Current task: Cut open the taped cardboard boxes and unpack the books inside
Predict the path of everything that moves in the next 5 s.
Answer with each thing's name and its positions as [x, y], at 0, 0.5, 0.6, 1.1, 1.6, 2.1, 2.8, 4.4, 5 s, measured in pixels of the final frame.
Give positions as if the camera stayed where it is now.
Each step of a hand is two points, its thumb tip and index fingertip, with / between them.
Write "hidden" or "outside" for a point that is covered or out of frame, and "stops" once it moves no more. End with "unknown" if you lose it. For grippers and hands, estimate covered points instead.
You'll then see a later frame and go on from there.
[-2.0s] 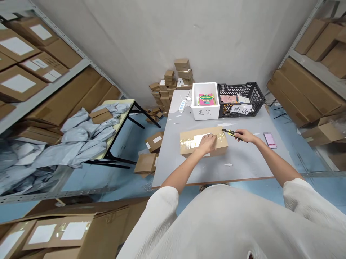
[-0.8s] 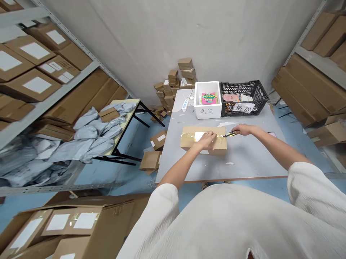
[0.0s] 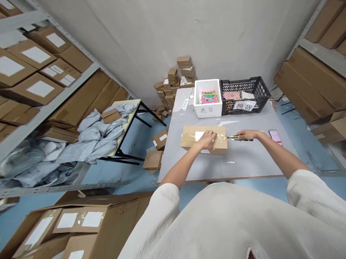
taped brown cardboard box: [204, 140] [204, 138] [204, 138] [204, 139] [204, 138] [204, 138] [206, 140] [214, 142] [216, 147]
black and yellow utility knife: [239, 138] [243, 137] [240, 136] [232, 139] [233, 139] [241, 132] [229, 137] [236, 140] [242, 131]
left hand: [213, 150]/[217, 139] [216, 140]/[218, 130] [215, 135]/[216, 127] [216, 138]/[217, 125] [216, 135]/[216, 128] [216, 136]/[216, 128] [197, 151]/[187, 134] unknown
right hand: [236, 141]/[238, 141] [240, 137]/[242, 139] [239, 136]/[239, 137] [235, 142]/[231, 137] [235, 141]/[231, 137] [241, 136]/[240, 130] [228, 142]/[229, 139] [234, 142]/[236, 141] [238, 133]/[241, 134]

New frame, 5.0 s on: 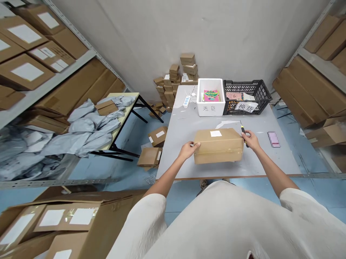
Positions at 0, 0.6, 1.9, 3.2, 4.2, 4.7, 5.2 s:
taped brown cardboard box: [218, 145] [219, 138] [216, 132] stops
black and yellow utility knife: [244, 131] [243, 123] [205, 128] [212, 128] [228, 127] [231, 127] [245, 126]
left hand: [200, 144]/[195, 145] [198, 137]/[195, 131] [202, 132]/[199, 124] [200, 133]/[205, 126] [200, 133]/[205, 128] [219, 135]/[218, 127] [218, 136]/[218, 127]
right hand: [241, 132]/[243, 133] [240, 123]/[240, 122] [209, 128]/[210, 129] [215, 128]/[216, 129] [232, 128]/[231, 129] [235, 127]/[235, 128] [249, 127]/[246, 127]

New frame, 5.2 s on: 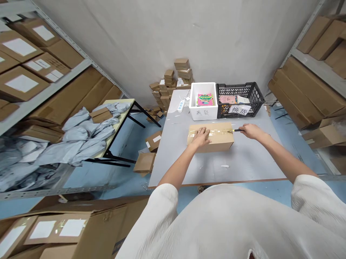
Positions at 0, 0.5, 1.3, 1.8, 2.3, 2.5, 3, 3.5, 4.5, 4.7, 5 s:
black and yellow utility knife: [237, 130] [244, 130] [242, 132] [240, 131] [243, 135] [244, 137] [241, 133] [240, 134] [240, 134] [239, 134] [249, 126]
left hand: [210, 141]/[211, 132] [211, 142]/[213, 134] [219, 145]/[219, 134] [218, 146]/[219, 135] [219, 146]/[219, 134] [218, 145]/[219, 134] [220, 132]/[218, 128] [219, 132]/[221, 124] [219, 132]/[217, 125] stops
right hand: [241, 131]/[239, 131] [247, 131]/[245, 131] [243, 135]/[244, 136] [241, 132]/[241, 133] [239, 136]/[242, 138] [240, 138]/[244, 140] [243, 134]/[241, 135] [241, 136]/[238, 132] [243, 136]/[239, 131] [242, 137]/[238, 132] [249, 131]/[247, 125]

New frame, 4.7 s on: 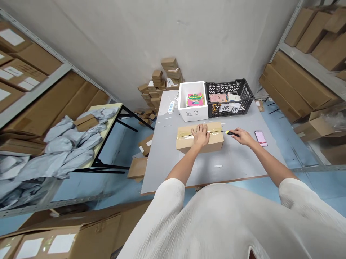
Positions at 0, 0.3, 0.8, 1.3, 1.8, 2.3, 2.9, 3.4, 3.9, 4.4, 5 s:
taped brown cardboard box: [200, 137] [201, 137] [201, 139] [198, 140] [196, 141] [199, 140] [190, 139] [187, 143] stops
black and yellow utility knife: [230, 133] [240, 125] [214, 125] [210, 131] [203, 143] [204, 126] [209, 133] [215, 136] [217, 139] stops
left hand: [209, 132]/[207, 125] [209, 133]/[207, 126] [208, 143]/[204, 133] [193, 145]/[194, 138] [190, 139]/[193, 135] [211, 148]/[202, 133] [188, 148]/[193, 134] [201, 152]/[201, 139] [201, 153]/[201, 141] [201, 152]/[202, 140] [200, 139]/[201, 129]
right hand: [233, 136]/[230, 131] [240, 130]/[237, 124] [216, 129]/[214, 124] [214, 135]/[213, 131] [206, 146]/[207, 144] [207, 129]/[208, 126] [211, 136]/[212, 134] [215, 137]/[217, 139] [218, 139]/[222, 140] [217, 143]/[221, 144] [220, 142]/[221, 142]

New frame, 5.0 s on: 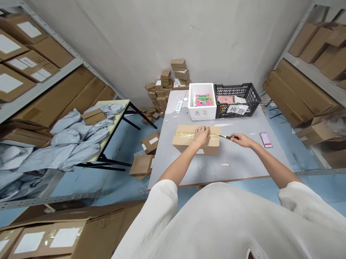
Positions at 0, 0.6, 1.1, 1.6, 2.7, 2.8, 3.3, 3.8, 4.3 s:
black and yellow utility knife: [229, 137] [228, 140] [230, 139] [234, 134] [238, 145] [238, 146] [241, 147] [239, 153] [239, 153]
left hand: [210, 136]/[211, 127] [210, 138]/[211, 129] [210, 138]/[212, 129] [211, 136]/[211, 129] [208, 139]/[207, 132] [208, 139]/[207, 132] [207, 139]/[207, 131] [205, 138]/[208, 132] [191, 141]/[185, 132]
right hand: [230, 139]/[230, 139] [229, 142]/[227, 138] [231, 142]/[229, 138] [236, 138]/[235, 134] [238, 150]/[239, 147] [239, 151]/[240, 148] [239, 150]/[241, 148] [215, 137]/[216, 129] [215, 138]/[218, 128]

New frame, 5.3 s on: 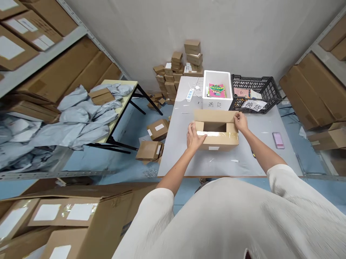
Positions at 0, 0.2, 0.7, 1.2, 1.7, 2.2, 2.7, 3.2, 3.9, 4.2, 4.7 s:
taped brown cardboard box: [216, 132] [216, 131] [217, 131] [216, 134] [217, 134] [214, 134] [215, 135] [216, 137] [218, 145] stops
left hand: [205, 135]/[194, 121] [205, 135]/[195, 122] [198, 132]/[194, 122] [198, 150]/[201, 144] [201, 151]/[204, 140] [200, 148]/[190, 130] [197, 151]/[187, 134] [197, 154]/[187, 136] [199, 162]/[188, 143] stops
right hand: [235, 116]/[235, 116] [236, 120]/[234, 116] [235, 121]/[233, 119] [230, 125]/[233, 119] [225, 127]/[234, 117] [227, 127]/[233, 117] [241, 126]/[238, 118] [251, 131]/[248, 124] [207, 144]/[205, 140] stops

